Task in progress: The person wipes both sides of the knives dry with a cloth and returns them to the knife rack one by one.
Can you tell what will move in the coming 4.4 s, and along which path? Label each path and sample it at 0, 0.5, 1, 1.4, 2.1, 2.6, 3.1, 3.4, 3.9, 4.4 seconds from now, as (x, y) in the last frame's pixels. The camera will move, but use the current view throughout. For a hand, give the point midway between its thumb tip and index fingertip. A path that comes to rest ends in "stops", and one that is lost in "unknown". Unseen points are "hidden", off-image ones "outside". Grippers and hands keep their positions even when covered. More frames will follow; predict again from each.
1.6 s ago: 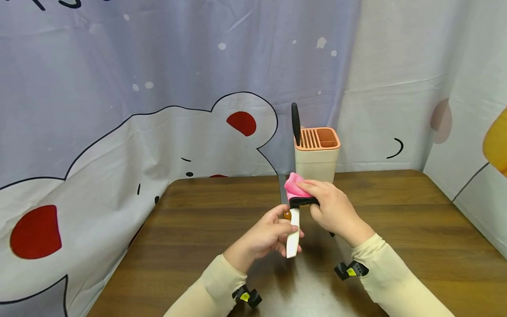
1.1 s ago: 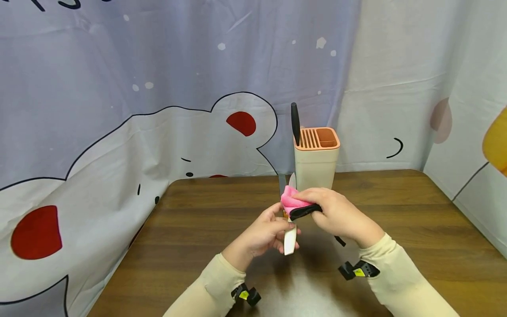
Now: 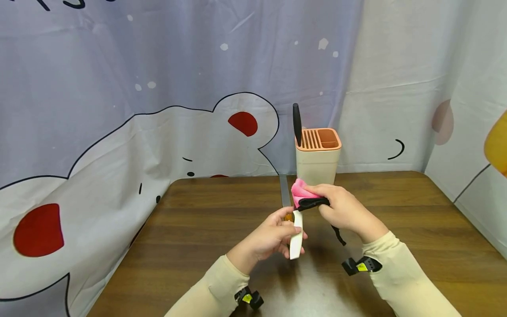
white-handled paring knife: (298, 216) (296, 221) (295, 214) (298, 215) (296, 214) (295, 220) (284, 213) (280, 219) (282, 203) (282, 203)
pink and black cloth: (307, 195) (305, 206) (312, 202) (310, 187) (304, 192) (304, 203) (298, 203) (291, 209) (294, 226) (296, 236)
left hand: (300, 217) (300, 218) (299, 217) (299, 218) (299, 214) (299, 215) (285, 201) stops
right hand: (312, 195) (305, 204) (314, 197) (315, 186) (308, 193) (306, 202) (302, 198) (295, 204) (294, 219) (294, 228)

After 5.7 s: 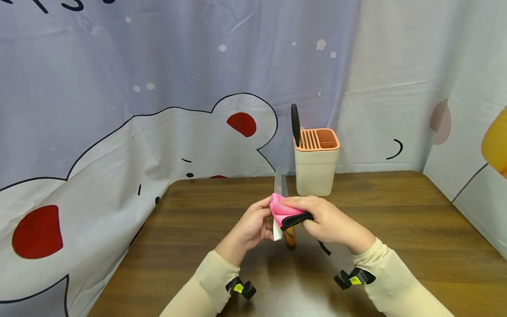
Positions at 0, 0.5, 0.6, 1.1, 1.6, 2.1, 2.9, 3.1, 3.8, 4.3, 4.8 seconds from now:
white-handled paring knife: (278, 190) (278, 201) (277, 201) (276, 201) (277, 192) (275, 193) (272, 200) (271, 200) (269, 199) (269, 196) (266, 194)
pink and black cloth: (288, 211) (287, 224) (288, 229) (290, 237) (290, 210) (284, 213) (280, 231) (283, 234) (287, 238) (302, 226) (354, 226)
left hand: (280, 201) (278, 201) (277, 201) (277, 200) (277, 200) (276, 201) (270, 199) (270, 198) (270, 199) (269, 198) (265, 195)
right hand: (292, 207) (289, 219) (290, 223) (289, 230) (292, 204) (288, 209) (281, 224) (283, 227) (290, 231) (305, 222) (355, 221)

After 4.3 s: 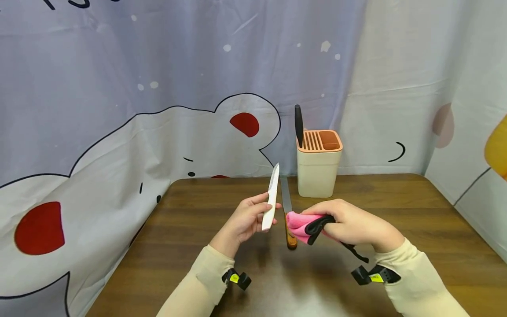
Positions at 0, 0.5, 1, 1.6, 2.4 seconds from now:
pink and black cloth: (306, 226) (356, 227) (366, 236) (366, 237) (381, 245)
left hand: (272, 198) (268, 195) (266, 197) (267, 199) (261, 196)
right hand: (308, 223) (357, 223) (366, 238) (358, 239) (334, 164)

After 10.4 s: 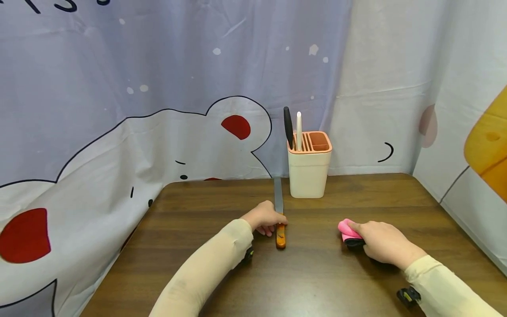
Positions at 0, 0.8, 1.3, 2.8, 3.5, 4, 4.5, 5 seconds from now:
pink and black cloth: (352, 233) (355, 233) (357, 229) (283, 164) (281, 179) (276, 189) (271, 200) (271, 207)
orange-handled spatula knife: (279, 210) (271, 209) (269, 206) (281, 213) (283, 215) (280, 213) (276, 218) (274, 224)
left hand: (280, 222) (273, 217) (271, 211) (286, 225) (288, 227) (285, 223) (281, 218) (281, 219)
right hand: (355, 231) (357, 231) (353, 227) (287, 162) (283, 178) (279, 187) (274, 199) (273, 205)

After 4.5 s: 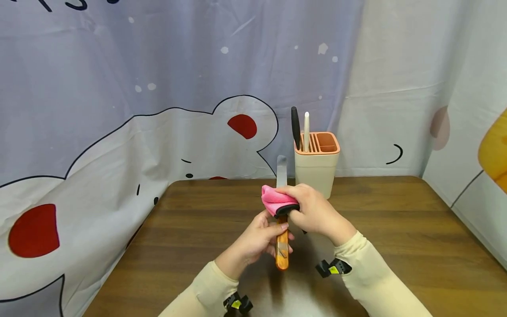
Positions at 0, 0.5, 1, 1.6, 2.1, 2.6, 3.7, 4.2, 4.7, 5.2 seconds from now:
pink and black cloth: (278, 201) (278, 208) (285, 210) (307, 173) (300, 178) (297, 185) (286, 207) (285, 212) (298, 196) (306, 177)
orange-handled spatula knife: (282, 219) (280, 225) (283, 228) (292, 218) (298, 224) (296, 224) (288, 224) (285, 231) (288, 217) (299, 225)
left hand: (287, 219) (287, 220) (288, 223) (297, 231) (301, 240) (299, 238) (293, 225) (291, 226) (293, 228) (302, 239)
right hand: (281, 199) (279, 206) (287, 208) (311, 174) (302, 179) (298, 186) (285, 206) (286, 213) (297, 196) (309, 177)

